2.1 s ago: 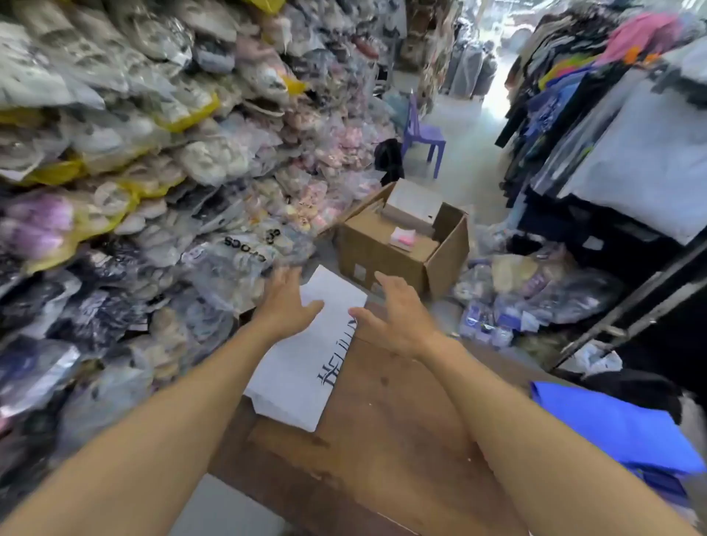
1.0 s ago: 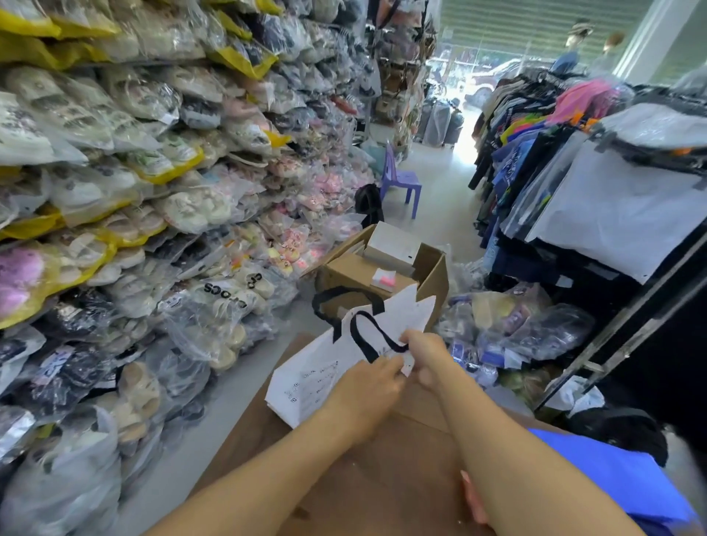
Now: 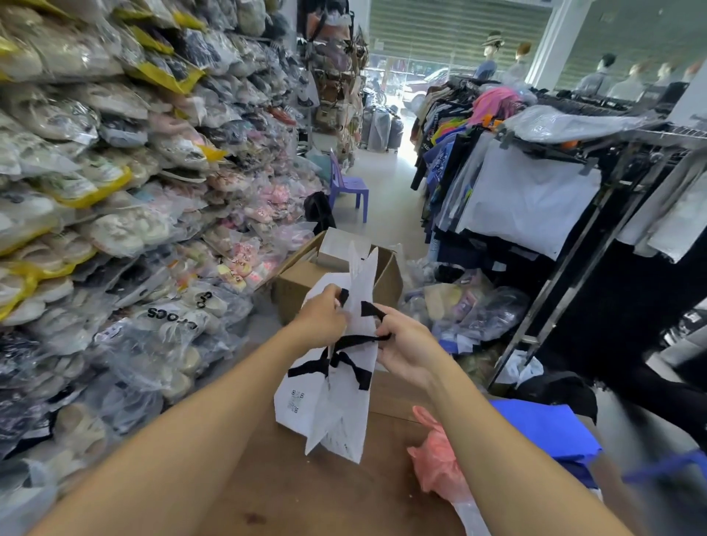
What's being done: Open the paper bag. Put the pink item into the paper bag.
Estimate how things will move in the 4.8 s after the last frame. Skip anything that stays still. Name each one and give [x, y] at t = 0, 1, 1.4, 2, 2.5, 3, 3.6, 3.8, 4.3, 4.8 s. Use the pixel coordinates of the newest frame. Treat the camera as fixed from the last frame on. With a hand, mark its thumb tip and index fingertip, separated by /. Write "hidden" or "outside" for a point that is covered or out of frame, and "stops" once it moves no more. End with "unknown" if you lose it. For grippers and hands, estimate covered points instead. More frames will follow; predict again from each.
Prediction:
white paper bag with black handles: [337, 370] [339, 342] [337, 334] [340, 355] [354, 360] [355, 356] [303, 371] [300, 388] [304, 387] [330, 405]
small pink plastic bundle: [436, 462] [436, 462] [436, 462] [436, 462] [435, 456] [433, 362] [313, 364] [309, 358] [314, 360] [320, 361]
left hand: [348, 310]/[343, 300] [307, 273]/[318, 272] [289, 270]/[303, 260] [322, 259]/[313, 262] [326, 273]/[331, 272] [341, 259]/[337, 257] [304, 280]/[301, 277] [322, 294]/[317, 294] [331, 305]/[331, 307] [364, 296]/[350, 306]
right hand: [377, 339]/[355, 312] [404, 336]/[392, 342] [410, 352]/[408, 350] [417, 370]/[432, 367] [427, 473]/[427, 432] [415, 370]/[432, 334] [305, 372]/[309, 356] [280, 378]/[303, 354] [291, 363]/[305, 331] [393, 366]/[390, 368]

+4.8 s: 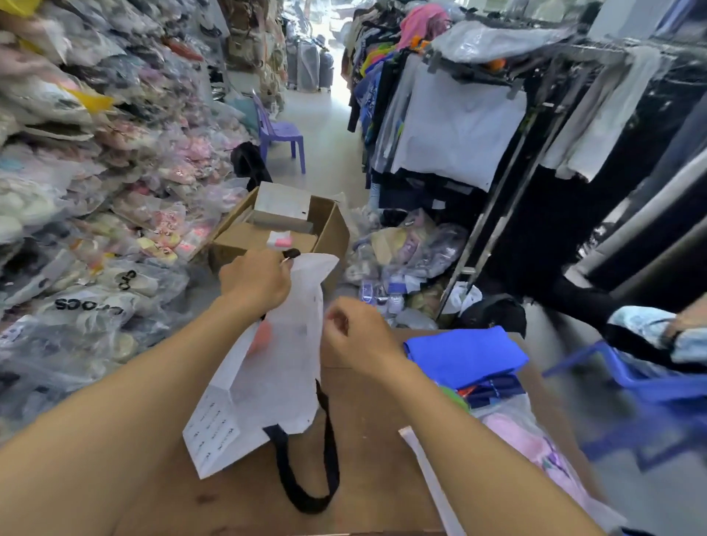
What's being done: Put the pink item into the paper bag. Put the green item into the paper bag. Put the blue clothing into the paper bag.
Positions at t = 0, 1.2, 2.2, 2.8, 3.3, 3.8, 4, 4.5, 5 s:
white paper bag with black handles: [265, 376] [252, 369] [274, 367] [271, 368] [273, 363] [249, 375] [241, 374] [251, 388] [252, 368]
folded blue clothing: [466, 359] [466, 359] [464, 363] [455, 354] [395, 312] [251, 345] [238, 319] [239, 336] hidden
pink slippers in clear wrapping: [528, 451] [528, 451] [528, 451] [528, 451] [528, 451] [528, 451] [528, 451] [528, 451] [502, 486]
left hand: [289, 253]/[277, 266] [267, 280]/[253, 303] [321, 281]/[296, 303] [321, 280]/[299, 305] [294, 258]/[270, 282] [268, 257]/[231, 278] [263, 254]/[226, 278] [283, 260]/[268, 282] [335, 335]/[335, 330]
right hand: [329, 323]/[327, 325] [208, 379]/[231, 345] [463, 366]/[485, 384] [452, 361]/[463, 364] [408, 321]/[401, 306] [275, 338]/[275, 331] [249, 317]/[254, 300] [271, 331]/[277, 336] [473, 408]/[509, 405]

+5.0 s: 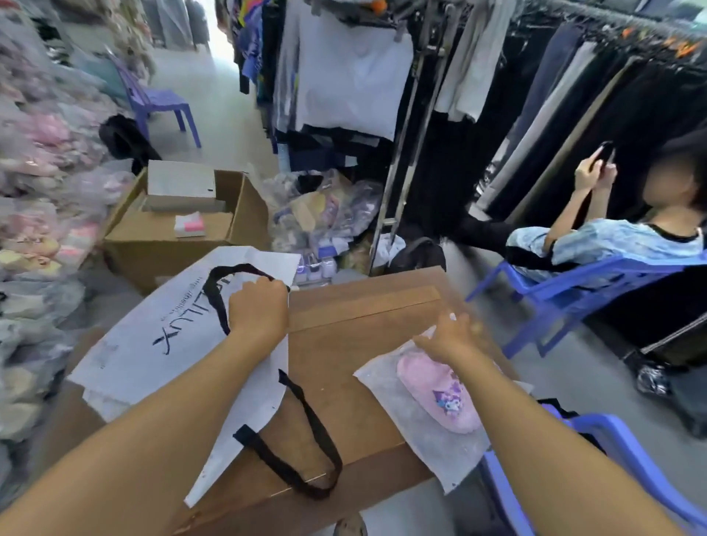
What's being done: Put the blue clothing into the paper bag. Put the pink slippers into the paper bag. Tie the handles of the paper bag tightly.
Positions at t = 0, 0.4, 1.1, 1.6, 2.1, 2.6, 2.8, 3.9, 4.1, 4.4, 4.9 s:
white paper bag with black handles: [188, 354] [203, 336] [193, 354] [189, 371] [172, 376] [176, 370] [180, 359] [224, 345] [211, 335] [200, 310] [267, 323]
pink slippers in clear wrapping: [442, 387] [420, 368] [378, 356] [293, 344] [195, 295] [163, 303] [146, 327] [230, 293] stops
left hand: [270, 300]/[269, 296] [299, 293]/[303, 293] [256, 305]/[259, 303] [221, 248]/[213, 274] [217, 260]/[211, 283] [212, 245]/[204, 262] [216, 250]/[207, 264] [177, 243]/[163, 273] [153, 231]/[141, 263] [126, 202]/[118, 232] [217, 247]/[200, 272]
right hand: [410, 335]/[438, 325] [402, 363]/[425, 330] [374, 346]/[397, 337] [296, 333]/[308, 277] [208, 299]/[263, 284] [180, 321]/[217, 300] [194, 311]/[211, 308] [277, 390]/[284, 378] [280, 328]/[282, 318] [227, 221]/[238, 209] [270, 262]/[278, 252]

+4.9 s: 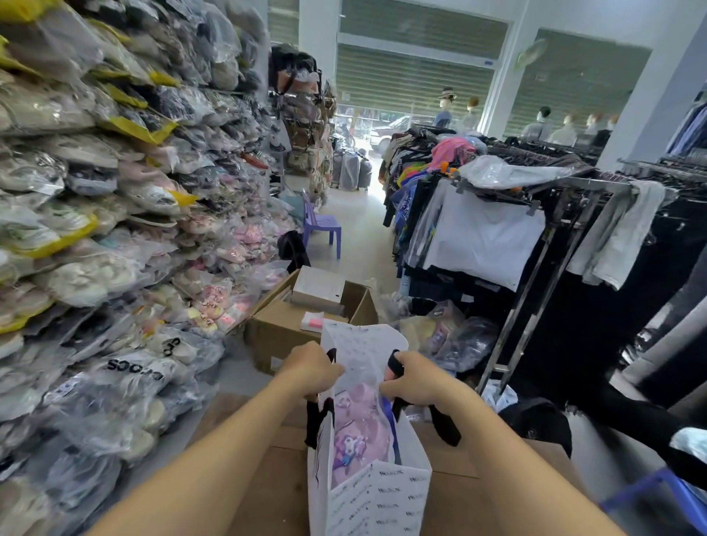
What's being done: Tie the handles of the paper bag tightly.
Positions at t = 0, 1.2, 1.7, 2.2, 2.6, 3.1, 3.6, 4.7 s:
white paper bag with black handles: [365, 448] [368, 437] [373, 445] [369, 453] [363, 457] [357, 456] [361, 454] [361, 463]
left hand: [344, 363]/[326, 381] [399, 258]/[386, 270] [381, 275]/[374, 273] [362, 303]/[372, 312] [407, 330]/[414, 328] [386, 312]/[395, 330] [394, 329]/[408, 317] [379, 328]/[376, 348]
right hand: [382, 389]/[391, 383] [349, 327]/[369, 290] [383, 298]/[378, 291] [396, 295]/[407, 304] [396, 288]/[417, 300] [393, 355]/[390, 328] [406, 328]/[399, 333] [378, 362]/[376, 350]

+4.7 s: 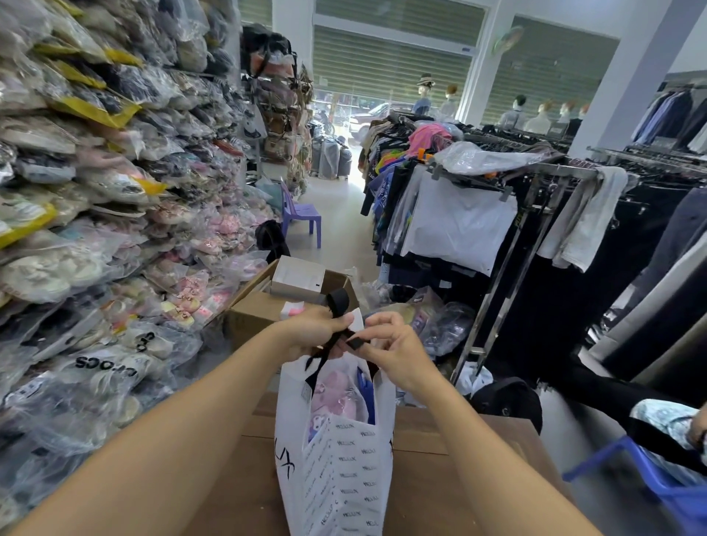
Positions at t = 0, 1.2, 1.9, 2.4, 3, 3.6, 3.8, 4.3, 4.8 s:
white paper bag with black handles: [335, 448] [339, 449] [346, 452] [342, 457] [340, 457] [348, 450] stops
left hand: [353, 314]/[350, 335] [306, 350]/[290, 351] [360, 347]/[364, 363] [358, 355]/[357, 358] [339, 364]/[349, 370] [354, 358]/[351, 367] [353, 365]/[351, 370] [346, 360]/[345, 363] [349, 359]/[348, 356]
right hand: [351, 348]/[349, 336] [381, 363]/[388, 370] [360, 313]/[360, 316] [355, 342]/[349, 350] [352, 339]/[360, 350] [367, 349]/[367, 360] [358, 362]/[357, 370] [358, 361]/[353, 365] [377, 369]/[372, 372]

